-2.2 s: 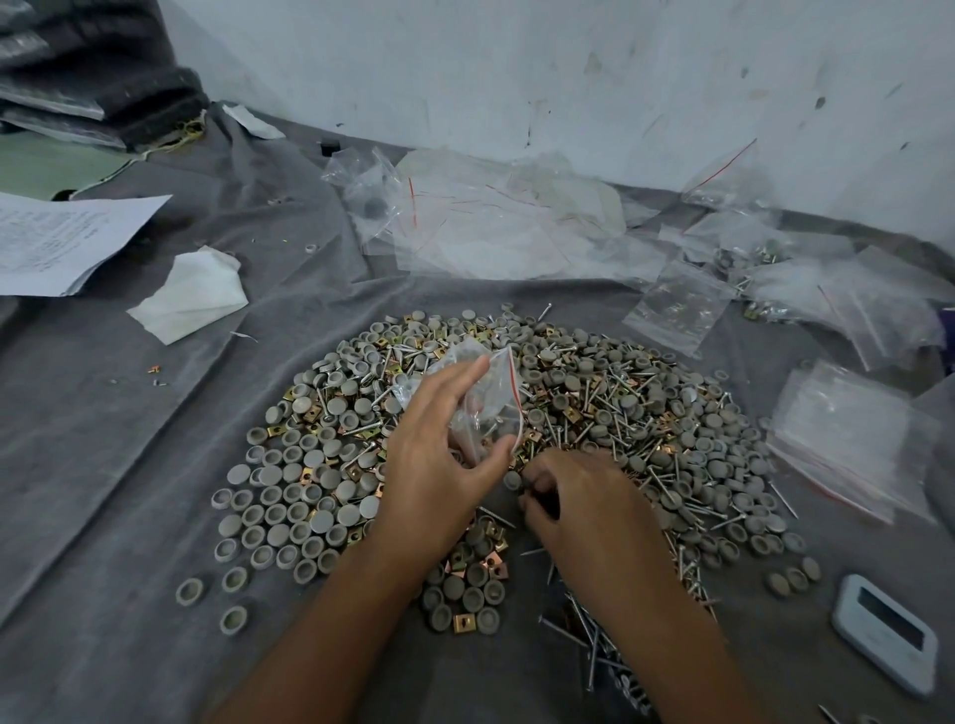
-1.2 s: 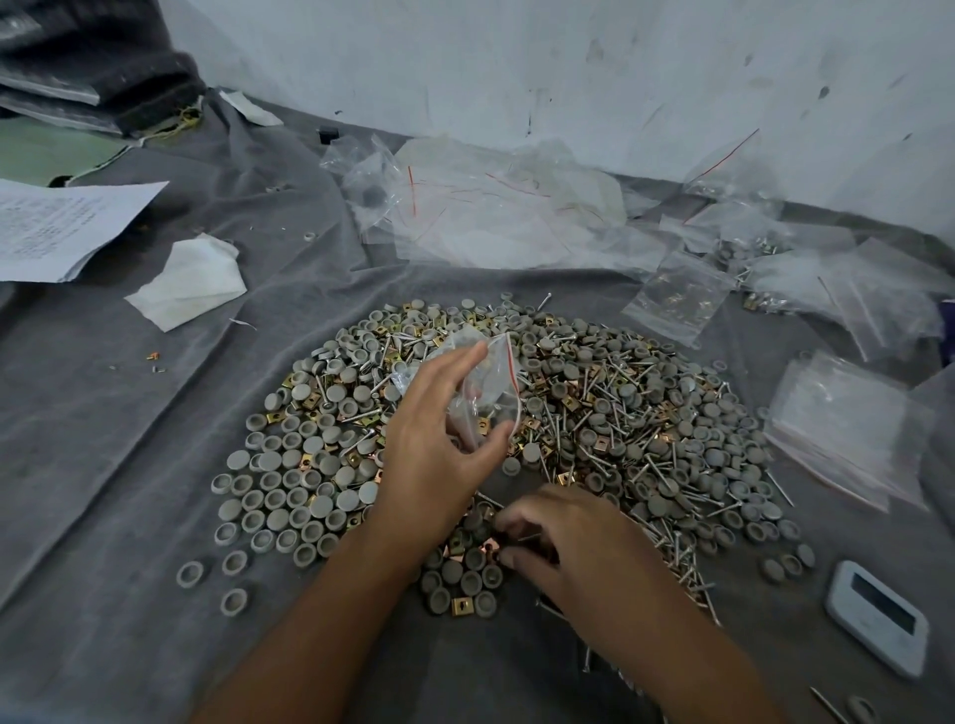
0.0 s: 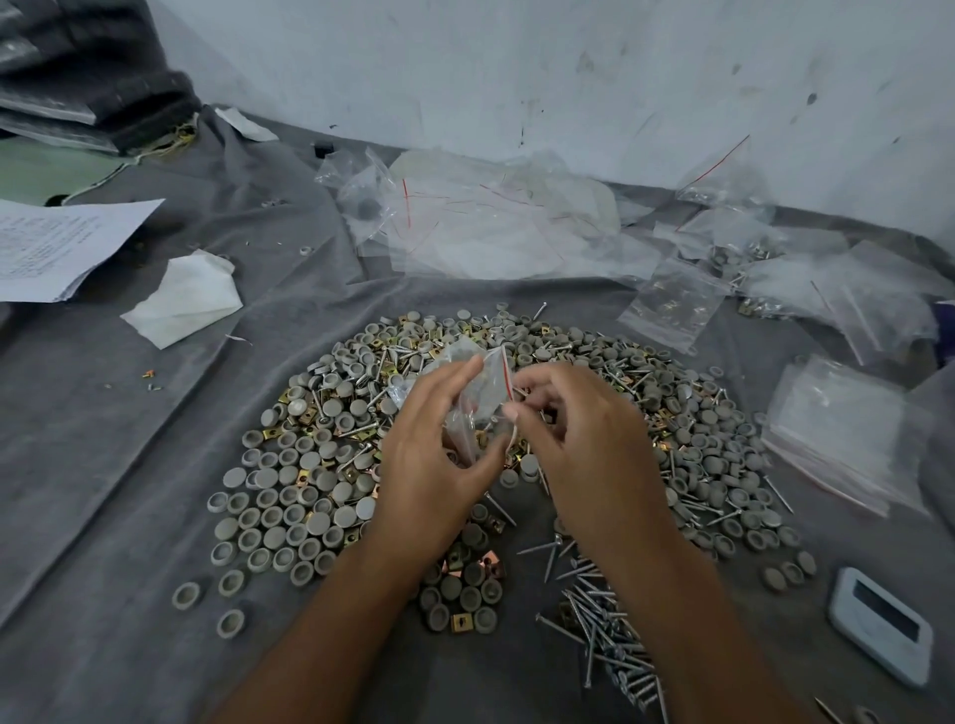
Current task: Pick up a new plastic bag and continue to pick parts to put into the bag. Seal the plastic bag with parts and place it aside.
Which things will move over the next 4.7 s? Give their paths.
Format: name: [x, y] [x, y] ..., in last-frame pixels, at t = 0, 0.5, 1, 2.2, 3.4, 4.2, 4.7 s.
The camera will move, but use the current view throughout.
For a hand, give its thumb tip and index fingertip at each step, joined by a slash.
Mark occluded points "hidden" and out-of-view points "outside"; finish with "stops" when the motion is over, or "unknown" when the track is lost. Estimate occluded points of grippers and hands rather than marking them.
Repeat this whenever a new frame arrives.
clear zip bag with red seal: [475, 400] [500, 355] [573, 395] [590, 476] [602, 450] [599, 427] [575, 439]
left hand: [513, 427]/[480, 350] [461, 317]/[481, 242] [512, 382]/[512, 370] [628, 392]/[605, 304] [557, 407]/[521, 374] [526, 388]/[465, 379] [542, 384]/[473, 366]
right hand: [511, 406]/[513, 385] [565, 323]/[555, 257] [631, 306]/[616, 297] [592, 374]/[576, 380] [649, 374]/[627, 383] [673, 358]/[648, 367] [629, 378]/[639, 359]

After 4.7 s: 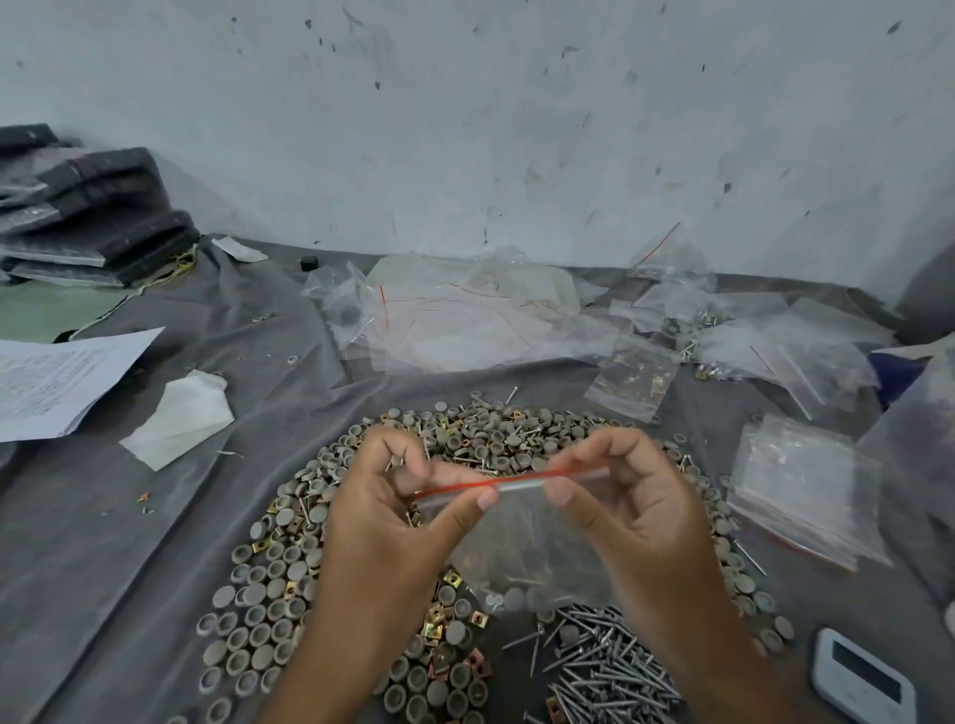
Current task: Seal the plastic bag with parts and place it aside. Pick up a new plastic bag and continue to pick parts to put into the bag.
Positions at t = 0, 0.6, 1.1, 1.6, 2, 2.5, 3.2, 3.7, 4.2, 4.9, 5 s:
clear zip bag with red seal: [519, 540] [534, 535] [710, 394] hidden hidden hidden hidden hidden hidden hidden hidden
small clear plastic bag: hidden hidden hidden hidden [796, 478] [858, 498] [504, 523] [518, 517] [511, 498] [509, 445] [493, 456]
left hand: [489, 492]/[428, 482] [493, 502]/[414, 490] [444, 508]/[441, 496] [415, 509]/[431, 515] [410, 511]/[425, 506] [412, 513]/[424, 503] [427, 493]/[441, 484] [516, 494]/[498, 468] [495, 483]/[503, 474] [459, 488]/[469, 504] [461, 473]/[473, 496]
right hand: [557, 483]/[567, 462] [547, 537]/[548, 468] [703, 361]/[706, 371] [773, 345]/[782, 329] [772, 512]/[781, 468] [872, 476]/[843, 450] [514, 466]/[530, 433] [515, 493]/[524, 439] [513, 478]/[511, 467] [492, 482]/[510, 476] [501, 485]/[513, 476]

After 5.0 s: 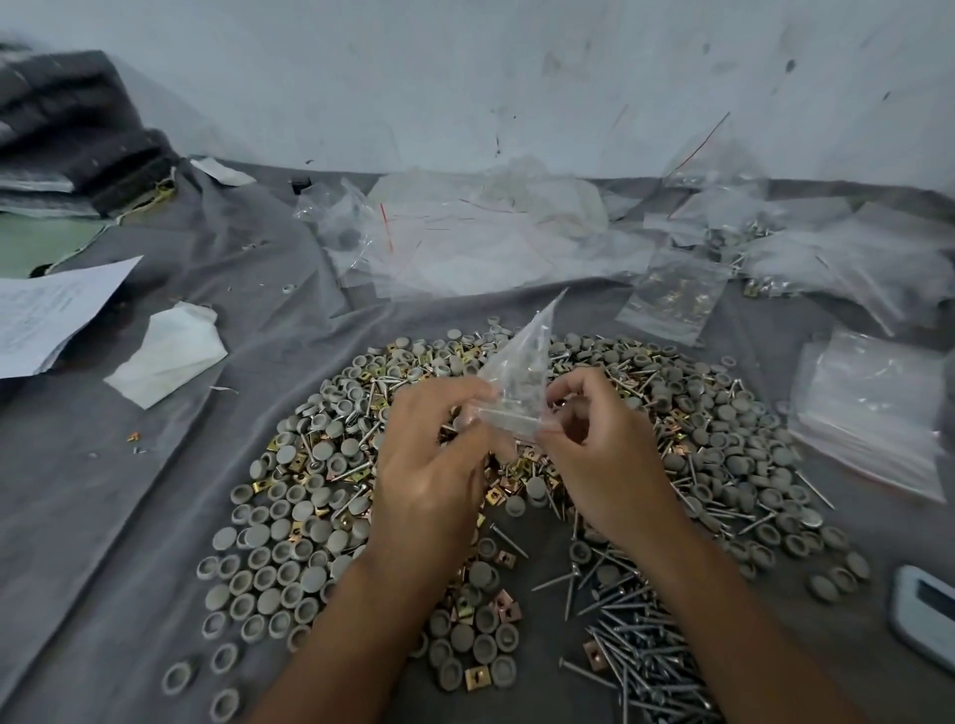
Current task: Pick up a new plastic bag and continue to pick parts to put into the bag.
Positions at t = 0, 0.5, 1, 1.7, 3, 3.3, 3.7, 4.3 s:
small clear plastic bag: [518, 381] [483, 387] [490, 386] [516, 397] [488, 477] [440, 464] [453, 510] [470, 515]
left hand: [480, 400]/[495, 427] [452, 427]/[492, 410] [465, 429]/[490, 375] [481, 413]/[494, 392] [458, 424]/[453, 408] [416, 434]/[400, 418] [434, 482]/[418, 464] [451, 489]/[428, 471]
right hand: [527, 415]/[541, 404] [506, 515]/[501, 503] [530, 446]/[521, 438] [554, 401]/[549, 386] [569, 461]/[567, 445] [519, 499]/[518, 466] [551, 465]/[541, 470] [518, 489]/[519, 463]

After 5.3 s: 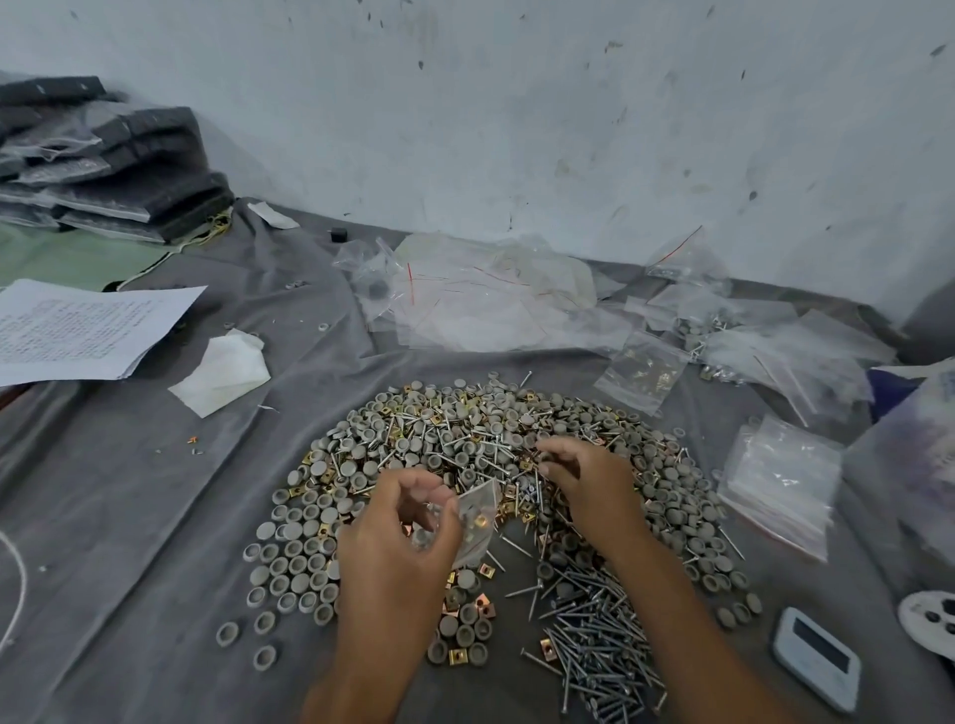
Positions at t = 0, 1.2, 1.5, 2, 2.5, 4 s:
small clear plastic bag: [470, 522] [476, 533] [463, 537] [467, 541] [475, 545] [499, 568]
left hand: [459, 505]/[449, 489] [460, 513]/[452, 502] [447, 511]/[437, 500] [452, 512]/[444, 504] [462, 508]/[452, 498] [485, 551]/[484, 552]
right hand: [543, 465]/[536, 446] [495, 459]/[492, 447] [463, 471]/[456, 451] [494, 457]/[493, 441] [481, 535]/[480, 492] [528, 572]/[522, 567]

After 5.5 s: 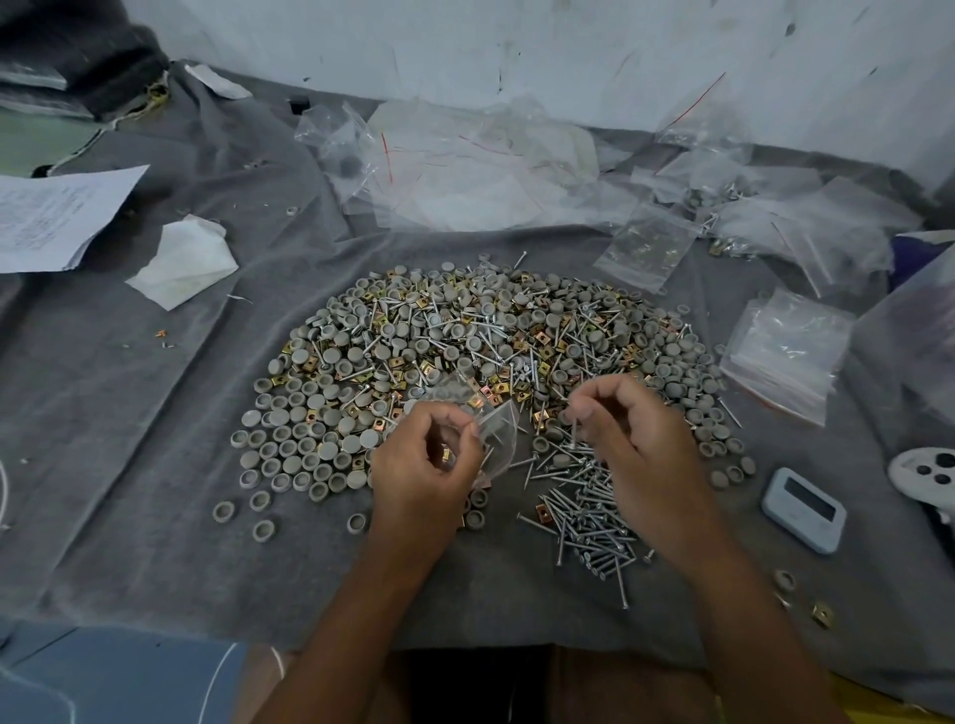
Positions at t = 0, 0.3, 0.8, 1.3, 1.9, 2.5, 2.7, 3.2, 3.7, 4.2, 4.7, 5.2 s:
silver screw: [575, 428] [497, 436] hidden hidden hidden hidden hidden hidden hidden hidden hidden hidden
few silver screws: hidden hidden hidden hidden hidden [594, 447] [555, 431] [501, 437] [503, 426] hidden hidden hidden
right hand: [578, 395]/[567, 406] [506, 418]/[506, 396] [588, 493]/[585, 487] [518, 413]/[509, 399] [600, 514]/[593, 483] [608, 445]/[604, 450] [575, 423]/[569, 431] [502, 412]/[513, 429] [509, 404]/[516, 396] [529, 386]/[522, 371] [482, 401]/[477, 378] [484, 404]/[484, 386]

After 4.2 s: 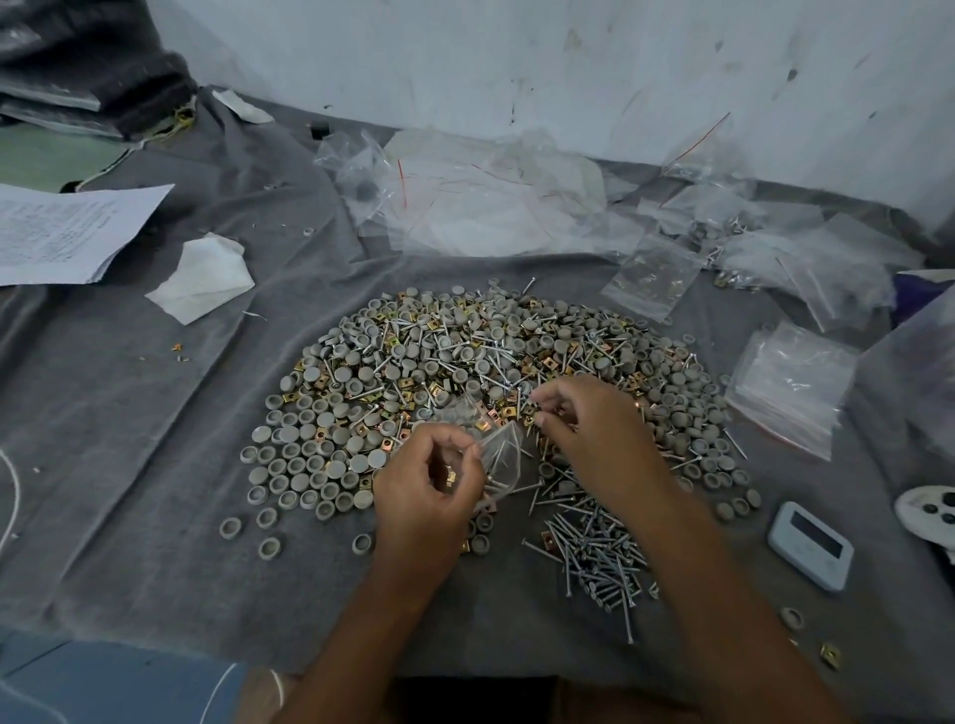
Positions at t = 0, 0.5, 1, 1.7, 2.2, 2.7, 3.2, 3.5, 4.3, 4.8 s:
brass square nuts: hidden hidden hidden [551, 399] [523, 431] [513, 438] [516, 446] [506, 450] [502, 444] [521, 450]
left hand: [473, 445]/[474, 447] [472, 444]/[471, 443] [473, 444]/[473, 444] [476, 445]/[476, 445] [477, 444]/[476, 443] [476, 444]/[477, 442] [476, 444]/[479, 430] [474, 444]/[492, 425] [488, 446]/[489, 441] [479, 442]/[479, 434]
right hand: [537, 410]/[530, 395] [490, 424]/[485, 400] [491, 426]/[492, 408] [550, 393]/[551, 389] [524, 443]/[528, 439] [510, 444]/[521, 442] [515, 455]/[524, 454] [513, 455]/[516, 452] [522, 442]/[512, 436] [529, 446]/[525, 446]

